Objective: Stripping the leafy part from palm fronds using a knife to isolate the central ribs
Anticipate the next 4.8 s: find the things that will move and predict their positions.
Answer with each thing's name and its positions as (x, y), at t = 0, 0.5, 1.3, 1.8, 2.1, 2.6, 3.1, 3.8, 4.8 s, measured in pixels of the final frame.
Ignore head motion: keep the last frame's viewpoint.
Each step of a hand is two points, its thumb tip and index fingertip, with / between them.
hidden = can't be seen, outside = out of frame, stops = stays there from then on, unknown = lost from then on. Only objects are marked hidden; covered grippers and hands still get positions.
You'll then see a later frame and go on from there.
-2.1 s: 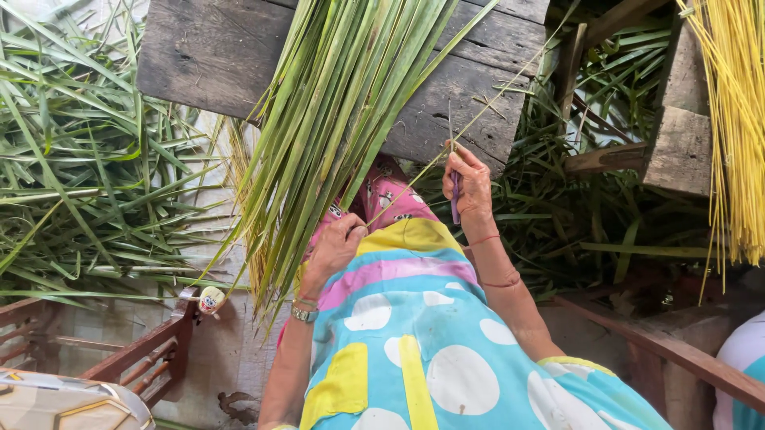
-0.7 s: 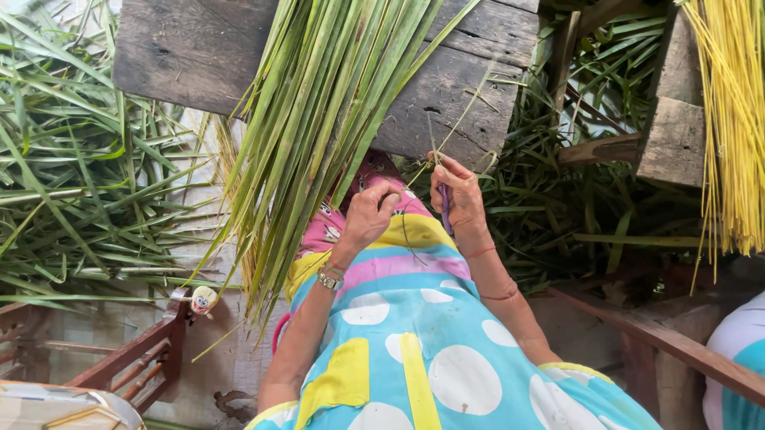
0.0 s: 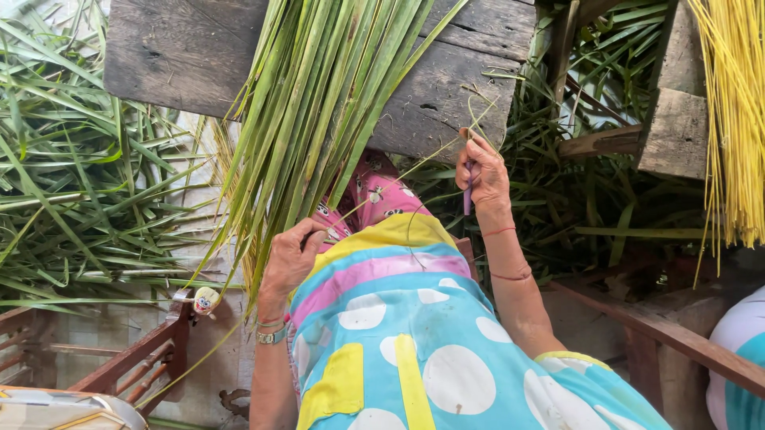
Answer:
purple-handled knife: (469, 165) (515, 160) (583, 220) (460, 198) (523, 174) (603, 146) (530, 171) (442, 194) (438, 205)
thin palm leaf rib: (305, 242) (247, 277) (439, 87) (555, 117) (574, 119) (532, 149) (516, 127) (533, 102) (539, 96)
left hand: (321, 234)/(327, 236) (261, 210)/(270, 214) (392, 176)/(395, 172) (447, 194)/(447, 191) (412, 212)/(413, 211) (362, 229)/(363, 231) (378, 218)/(380, 222) (410, 211)/(420, 199) (428, 203)/(431, 207)
right hand: (468, 140)/(462, 129) (525, 128)/(521, 118) (561, 205)/(585, 191) (455, 202)/(454, 174) (516, 157)/(512, 139) (613, 112)/(611, 105) (525, 148)/(520, 133) (439, 194)/(437, 180) (435, 211)/(437, 189)

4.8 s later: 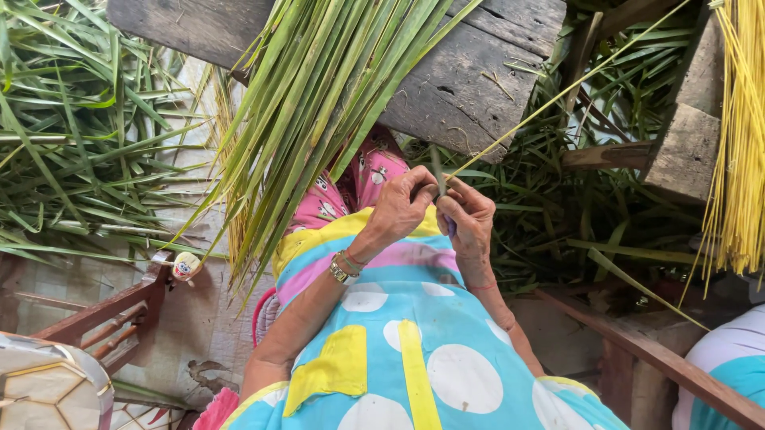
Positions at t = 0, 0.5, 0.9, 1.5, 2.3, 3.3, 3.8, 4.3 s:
purple-handled knife: (443, 193) (479, 178) (490, 172) (462, 183) (456, 183) (469, 184) (476, 180) (503, 170)
thin palm leaf rib: (562, 93) (539, 97) (532, 120) (511, 118) (441, 170) (405, 209) (410, 209) (384, 211)
left hand: (434, 189)/(436, 193) (424, 202)/(426, 207) (377, 209)/(381, 211) (421, 187)/(422, 192) (410, 193)/(409, 195) (405, 216)/(402, 222) (402, 217)/(404, 223) (357, 238)/(363, 242)
right hand: (440, 199)/(445, 177) (477, 166)/(477, 148) (494, 150)/(494, 136) (463, 166)/(461, 150) (453, 170)/(453, 154) (472, 163)/(471, 148) (480, 165)/(475, 149) (516, 143)/(512, 132)

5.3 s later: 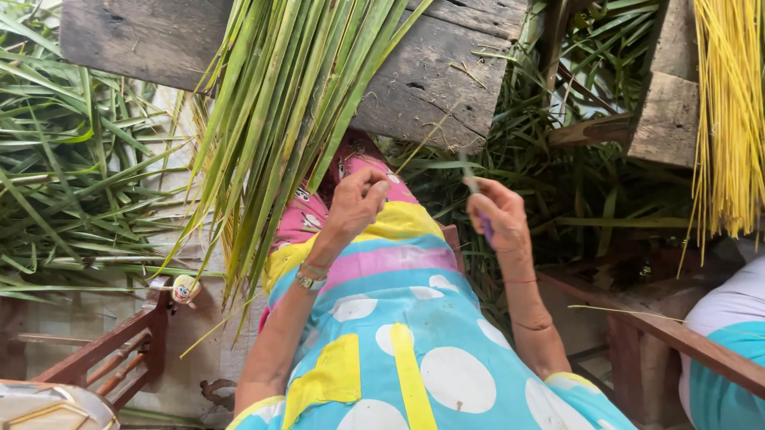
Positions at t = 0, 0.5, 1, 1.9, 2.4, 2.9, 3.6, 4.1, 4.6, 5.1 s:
purple-handled knife: (476, 197) (541, 155) (491, 167) (422, 200) (460, 175) (496, 156) (582, 124) (407, 202) (440, 180) (471, 164)
thin palm leaf rib: (341, 225) (429, 179) (475, 155) (537, 112) (539, 102) (523, 119) (503, 138) (528, 97) (512, 103) (494, 123)
left hand: (386, 183)/(391, 184) (366, 213)/(371, 212) (380, 208)/(382, 208) (410, 197)/(418, 197) (400, 206)/(403, 211) (376, 220)/(376, 227) (329, 243)/(330, 246) (397, 198)/(402, 201) (389, 208)/(390, 214) (345, 229)/(346, 238)
right hand: (474, 199)/(470, 179) (547, 127)/(544, 112) (482, 161)/(481, 144) (416, 203)/(416, 193) (454, 174)/(450, 161) (492, 148)/(487, 139) (592, 90)/(585, 87) (404, 206)/(404, 196) (434, 182)/(429, 169) (466, 154)/(459, 143)

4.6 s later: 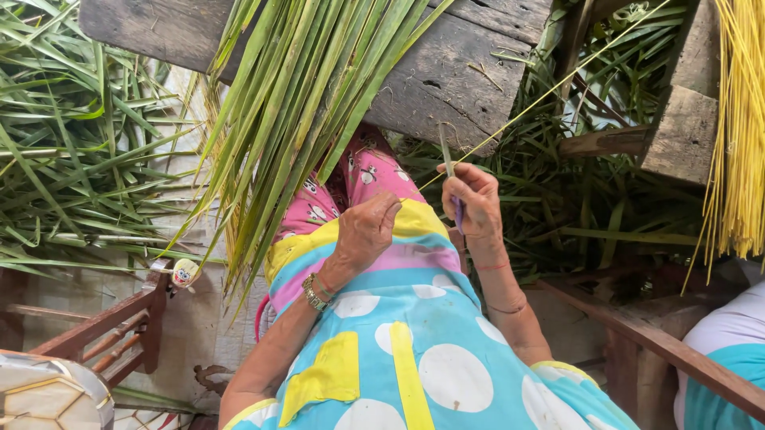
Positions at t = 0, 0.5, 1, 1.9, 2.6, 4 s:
purple-handled knife: (452, 179) (484, 166) (514, 150) (407, 196) (461, 164) (437, 183)
thin palm leaf rib: (532, 106) (511, 126) (499, 131) (554, 109) (502, 124) (424, 187)
left hand: (399, 204)/(399, 210) (353, 221)/(353, 231) (312, 227)/(317, 232) (384, 209)/(384, 211) (342, 231)/(345, 234) (390, 219)/(392, 221)
right hand: (445, 181)/(441, 168) (480, 154)/(474, 143) (514, 130)/(507, 120) (405, 204)/(403, 194) (456, 164)/(452, 153) (433, 188)/(428, 175)

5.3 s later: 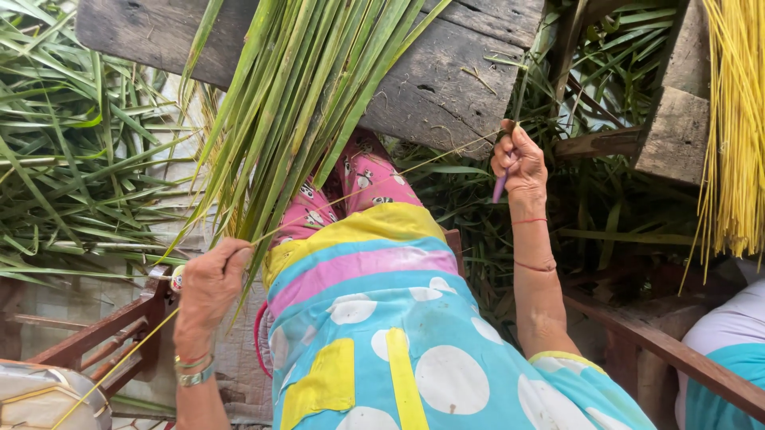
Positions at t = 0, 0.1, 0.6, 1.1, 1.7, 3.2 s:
purple-handled knife: (510, 153) (514, 157) (490, 178) (430, 190) (423, 176) (462, 164)
thin palm leaf rib: (281, 228) (223, 253) outside (137, 253) (215, 256) (328, 240)
left hand: (243, 246)/(253, 254) (219, 249)/(227, 250) outside (231, 220)/(238, 216) (252, 245)/(255, 235) (373, 191)/(374, 195)
right hand: (514, 127)/(504, 121) (523, 125)/(513, 120) (484, 163)/(476, 153) (427, 187)/(417, 175) (419, 160)/(418, 159) (456, 158)/(453, 148)

